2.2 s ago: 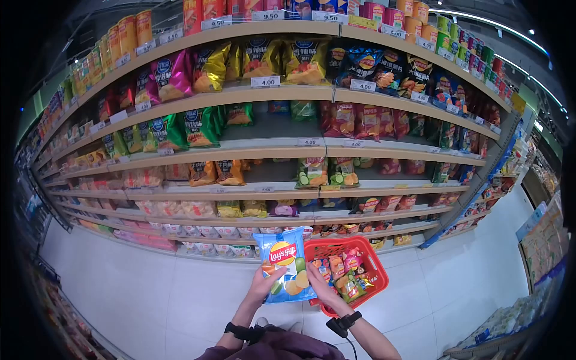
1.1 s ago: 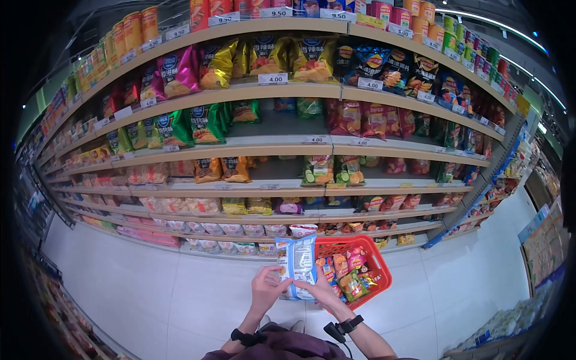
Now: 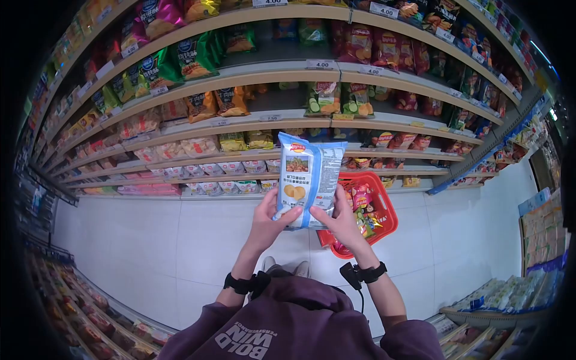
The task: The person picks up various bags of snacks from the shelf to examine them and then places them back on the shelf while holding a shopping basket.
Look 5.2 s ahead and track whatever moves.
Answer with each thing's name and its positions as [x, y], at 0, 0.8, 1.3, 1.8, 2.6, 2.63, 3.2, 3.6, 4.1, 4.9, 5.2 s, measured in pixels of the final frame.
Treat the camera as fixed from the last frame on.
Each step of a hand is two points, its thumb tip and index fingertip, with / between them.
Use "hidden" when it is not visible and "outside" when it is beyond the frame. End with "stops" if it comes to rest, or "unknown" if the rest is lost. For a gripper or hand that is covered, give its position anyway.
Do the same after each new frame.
light blue Lay's lime chip bag: [309, 182] [324, 195] [308, 199] [304, 201] [310, 198] [309, 198] [311, 201] [312, 198] [313, 193] [304, 210] [296, 214]
left hand: [299, 209]/[289, 188] [305, 214]/[305, 200] [294, 217]/[291, 202] [297, 217]/[293, 201] unknown
right hand: [312, 208]/[324, 180] [339, 194]/[322, 190] [308, 214]/[315, 194] [309, 212]/[315, 194] [312, 211]/[320, 195] stops

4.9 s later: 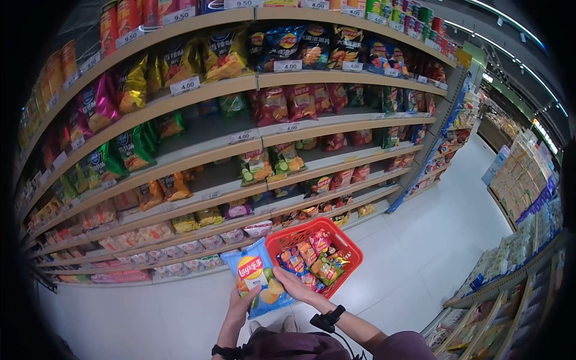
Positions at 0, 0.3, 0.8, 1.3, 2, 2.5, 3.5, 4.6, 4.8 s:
light blue Lay's lime chip bag: [256, 277] [253, 281] [245, 271] [241, 257] [223, 261] [327, 263] [430, 236] [422, 132] [420, 125]
left hand: [260, 288]/[255, 279] [257, 289]/[248, 281] [246, 277]/[243, 271] [240, 266]/[240, 261] [223, 267]/[224, 264] [329, 271]/[323, 264] [435, 240]/[422, 237] [423, 136]/[417, 134] [424, 128]/[417, 126]
right hand: [274, 270]/[271, 267] [272, 285]/[276, 269] [273, 287]/[280, 277] [274, 284]/[278, 279] [274, 291]/[287, 286] [322, 288]/[323, 278] [435, 243]/[435, 238] [429, 135]/[425, 132] [427, 129]/[423, 125]

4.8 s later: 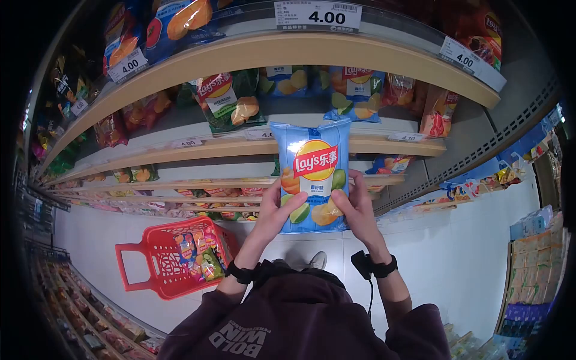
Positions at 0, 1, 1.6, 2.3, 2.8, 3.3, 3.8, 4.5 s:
light blue Lay's lime chip bag: [313, 176] [254, 179] [308, 199] [329, 150] [311, 85] [299, 82] [299, 84] [284, 82]
left hand: [304, 197]/[300, 177] [259, 224]/[242, 188] [206, 124]/[186, 108] [202, 107]/[178, 93] [280, 158]/[281, 134] [288, 141]/[289, 122] [289, 137]/[284, 115] [295, 134]/[288, 106]
right hand: [330, 196]/[340, 174] [261, 232]/[268, 192] [289, 220]/[308, 193] [316, 166]/[340, 144] [308, 83]/[305, 73] [296, 104]/[325, 76] [346, 94]/[372, 86] [337, 111]/[367, 107]

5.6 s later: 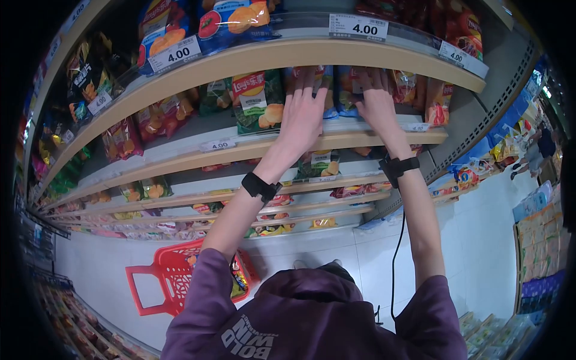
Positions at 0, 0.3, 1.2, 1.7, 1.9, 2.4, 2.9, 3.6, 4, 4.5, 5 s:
pink Lay's tomato chip bag: [177, 108] [177, 108] [177, 108] [177, 108] [177, 108] [177, 108] [177, 108] [177, 108] [178, 110] [179, 115] [162, 157]
left hand: [319, 108]/[323, 85] [312, 100]/[320, 64] [337, 126]/[328, 108] [261, 281]/[257, 280] [251, 309]/[247, 311] [272, 265]/[269, 265] [271, 309]/[267, 310] [196, 205]/[195, 202] [165, 113]/[160, 106] [154, 104]/[153, 103] [137, 163]/[147, 158]
right hand: [356, 98]/[360, 66] [355, 107]/[352, 68] [350, 110]/[356, 82] [348, 246]/[348, 236] [370, 266]/[374, 262] [364, 257]/[367, 254] [359, 279]/[361, 274] [357, 288]/[359, 289] [311, 256]/[314, 254] [277, 247]/[279, 242] [190, 171]/[191, 164]

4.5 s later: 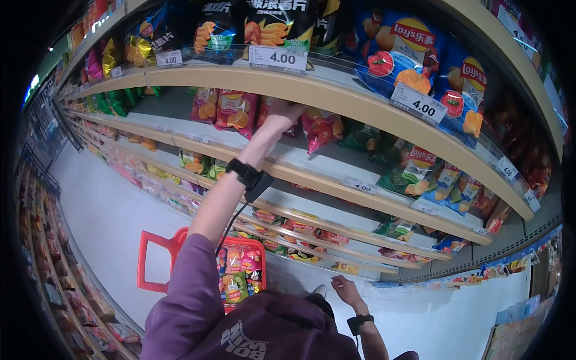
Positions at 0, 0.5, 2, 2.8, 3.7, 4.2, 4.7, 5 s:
pink Lay's tomato chip bag: [320, 126] [291, 161] [285, 197] [321, 175] [322, 117] [317, 118] [318, 117] [314, 116]
left hand: [309, 101]/[302, 97] [268, 155]/[278, 155] [233, 174]/[248, 171] [234, 177]/[256, 174] [224, 209]/[236, 210] [230, 212]/[239, 213] stops
right hand: [333, 284]/[334, 280] [340, 203]/[336, 193] [323, 219]/[326, 217] [313, 193]/[326, 172] [327, 104]/[330, 96] [314, 105]/[320, 96] [309, 126]/[324, 114] [306, 125]/[318, 115]

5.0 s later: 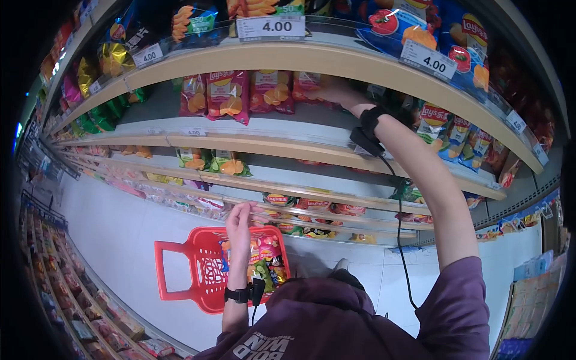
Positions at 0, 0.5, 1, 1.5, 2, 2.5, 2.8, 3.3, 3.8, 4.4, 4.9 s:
dark green chip bag: [372, 101] [372, 101] [372, 101] [361, 96] [365, 98] [364, 94] [366, 95] [372, 97] [373, 98] [362, 97] [359, 92]
left hand: [245, 205]/[255, 204] [252, 204]/[261, 204] [251, 208]/[259, 209] [258, 205]/[267, 206] [254, 209]/[262, 210] [256, 210]/[264, 210] [255, 210]/[263, 210] [261, 204]/[269, 206] [261, 207]/[269, 208] [250, 212]/[259, 212] [249, 216]/[258, 216]
right hand: [306, 98]/[316, 86] [311, 96]/[316, 85] [329, 92]/[336, 76] [357, 105]/[364, 87] [351, 93]/[360, 85] [352, 89]/[358, 89] [353, 93]/[360, 82] [355, 106]/[350, 100] [350, 92]/[350, 89] [335, 86]/[334, 77] [328, 82]/[327, 73]

